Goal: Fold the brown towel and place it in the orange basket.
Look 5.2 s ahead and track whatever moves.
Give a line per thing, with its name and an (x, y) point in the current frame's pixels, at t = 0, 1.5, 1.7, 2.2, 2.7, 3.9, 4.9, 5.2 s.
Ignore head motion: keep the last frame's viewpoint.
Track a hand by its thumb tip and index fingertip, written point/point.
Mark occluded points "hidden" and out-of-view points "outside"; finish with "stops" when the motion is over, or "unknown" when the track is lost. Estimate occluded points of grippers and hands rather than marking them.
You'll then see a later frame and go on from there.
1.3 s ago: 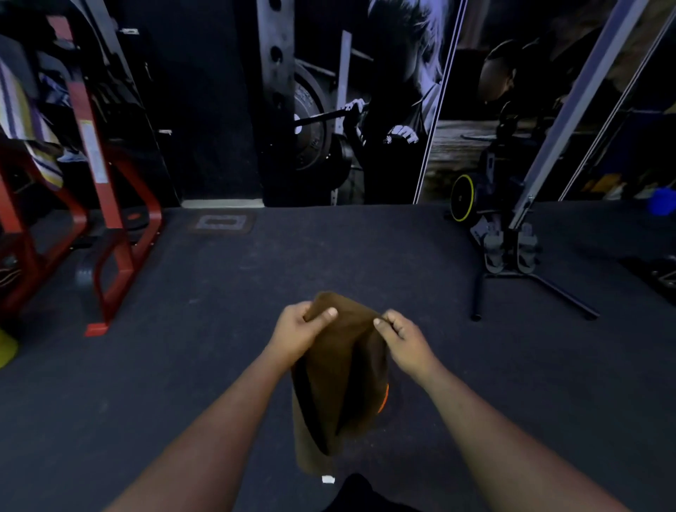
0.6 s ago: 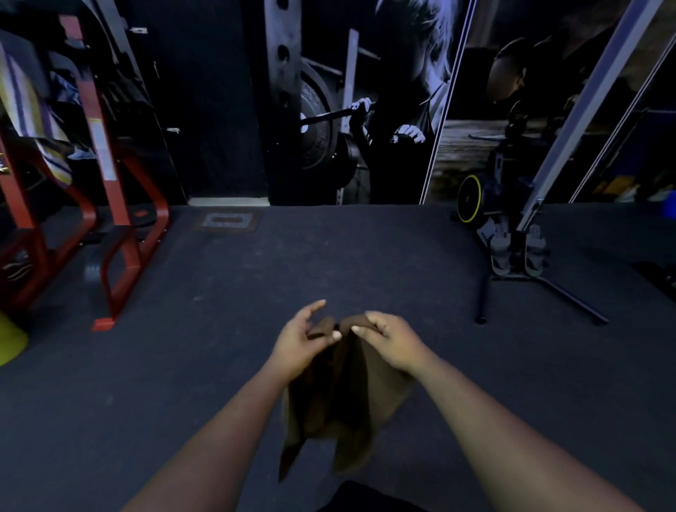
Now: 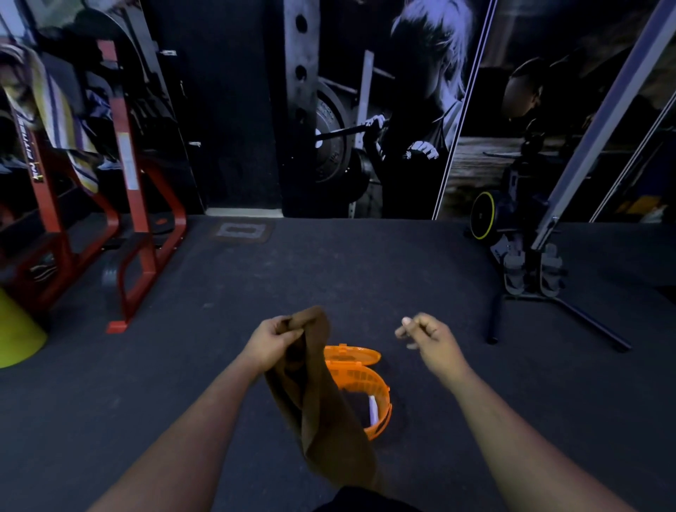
brown towel: (317, 399) (340, 381) (335, 378) (331, 369) (324, 368) (349, 313) (359, 344) (350, 336)
left hand: (298, 333)/(303, 325) (314, 306)/(322, 308) (317, 308)/(326, 308) (329, 311)/(335, 315) (292, 291)/(301, 291) (337, 262)/(339, 251) (331, 311)/(334, 305) (325, 307)/(327, 299)
right hand: (404, 323)/(403, 335) (371, 323)/(359, 310) (364, 322)/(353, 313) (336, 309)/(341, 306) (363, 334)/(373, 330) (366, 312)/(371, 289) (401, 285)/(392, 289) (390, 294)/(385, 293)

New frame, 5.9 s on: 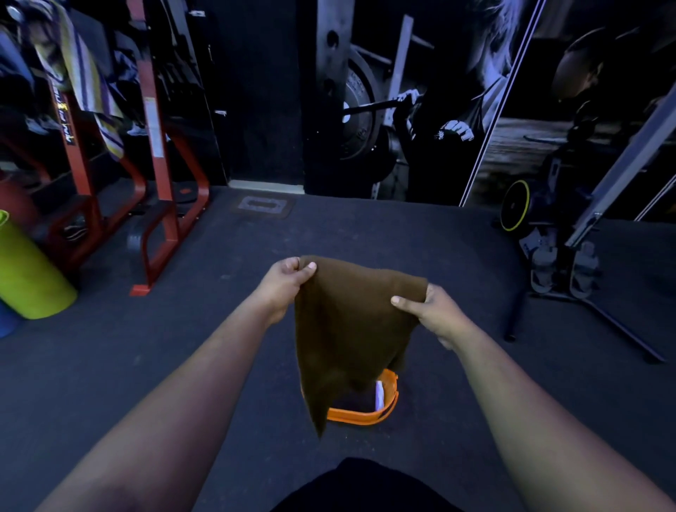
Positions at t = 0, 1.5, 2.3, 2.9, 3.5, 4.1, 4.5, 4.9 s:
brown towel: (350, 329) (360, 286) (338, 368) (353, 397) (350, 392) (346, 407) (347, 410) (346, 413)
left hand: (315, 267)/(320, 271) (328, 245)/(327, 238) (303, 358)/(305, 320) (327, 366)/(333, 359) (317, 413)/(318, 409) (342, 390)/(338, 375) (344, 392)/(338, 379) (344, 379)/(334, 368)
right hand: (395, 295)/(397, 286) (406, 267)/(408, 255) (359, 364)/(365, 338) (381, 373)/(379, 366) (370, 377)/(364, 373) (354, 386)/(357, 377) (352, 391)/(358, 381) (355, 386)/(366, 380)

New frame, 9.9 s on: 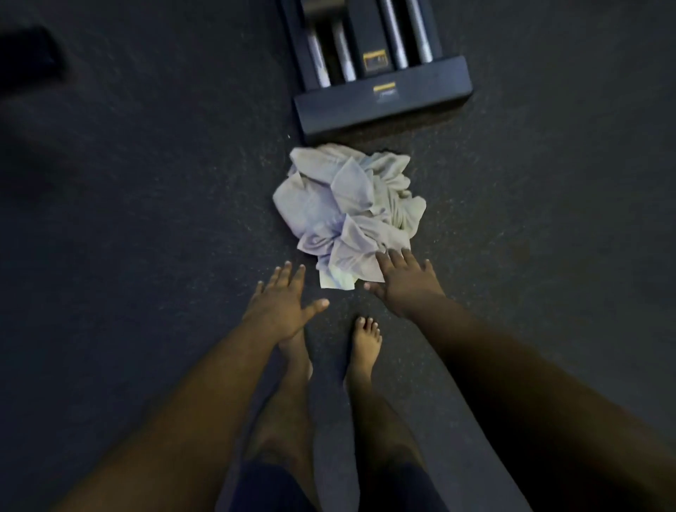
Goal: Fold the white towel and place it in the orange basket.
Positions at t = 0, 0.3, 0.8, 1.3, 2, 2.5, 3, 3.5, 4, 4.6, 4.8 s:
white towel: (354, 241) (356, 242) (351, 245) (277, 337) outside outside outside outside outside outside outside
left hand: (325, 297)/(299, 260) (311, 281)/(294, 254) (307, 286)/(286, 257) outside unknown
right hand: (367, 279)/(383, 247) (355, 255)/(371, 238) (357, 255)/(359, 249) (289, 435)/(292, 396) unknown

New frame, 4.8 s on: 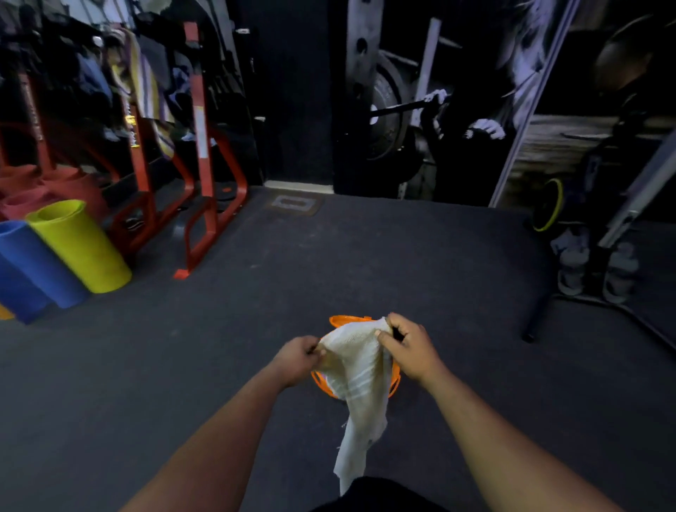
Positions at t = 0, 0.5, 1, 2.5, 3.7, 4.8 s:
white towel: (358, 389) (307, 374) (302, 349) (331, 356) (315, 336) (326, 277)
left hand: (324, 353)/(316, 360) (339, 310)/(340, 313) (266, 261)/(264, 267) (325, 320)/(330, 302) (304, 260)/(309, 251) (295, 194)/(309, 205)
right hand: (380, 335)/(396, 341) (343, 336)/(343, 324) (372, 336)/(390, 349) (329, 311)/(343, 313) (358, 326)/(365, 327) (361, 281)/(354, 277)

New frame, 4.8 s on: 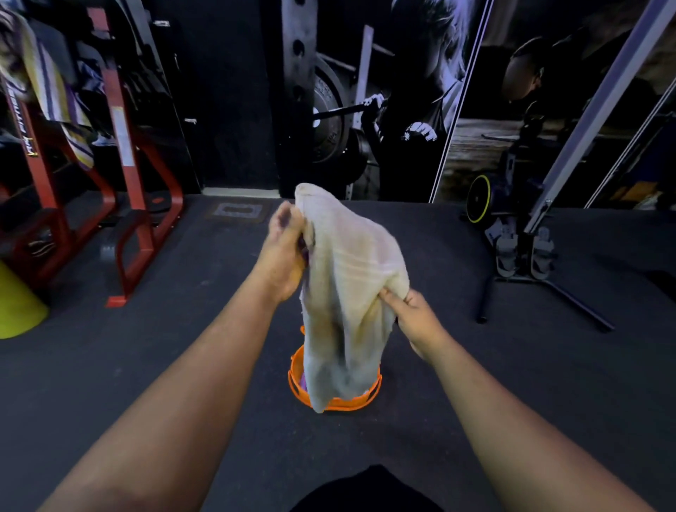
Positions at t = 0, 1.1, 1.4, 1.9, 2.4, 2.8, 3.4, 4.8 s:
white towel: (345, 296) (363, 328) (367, 324) (352, 337) (360, 326) (350, 325) (352, 326) (322, 322)
left hand: (309, 211)/(315, 221) (308, 264)/(315, 260) (331, 281)/(330, 281) (316, 269)/(318, 273) (310, 268)/(313, 277) (317, 263)/(301, 242) (316, 267)/(306, 265) (292, 286)/(284, 276)
right hand: (380, 296)/(371, 292) (402, 275)/(398, 275) (413, 248)/(405, 248) (397, 298)/(392, 298) (403, 291)/(402, 290) (407, 284)/(422, 267) (411, 276)/(418, 272) (360, 317)/(372, 298)

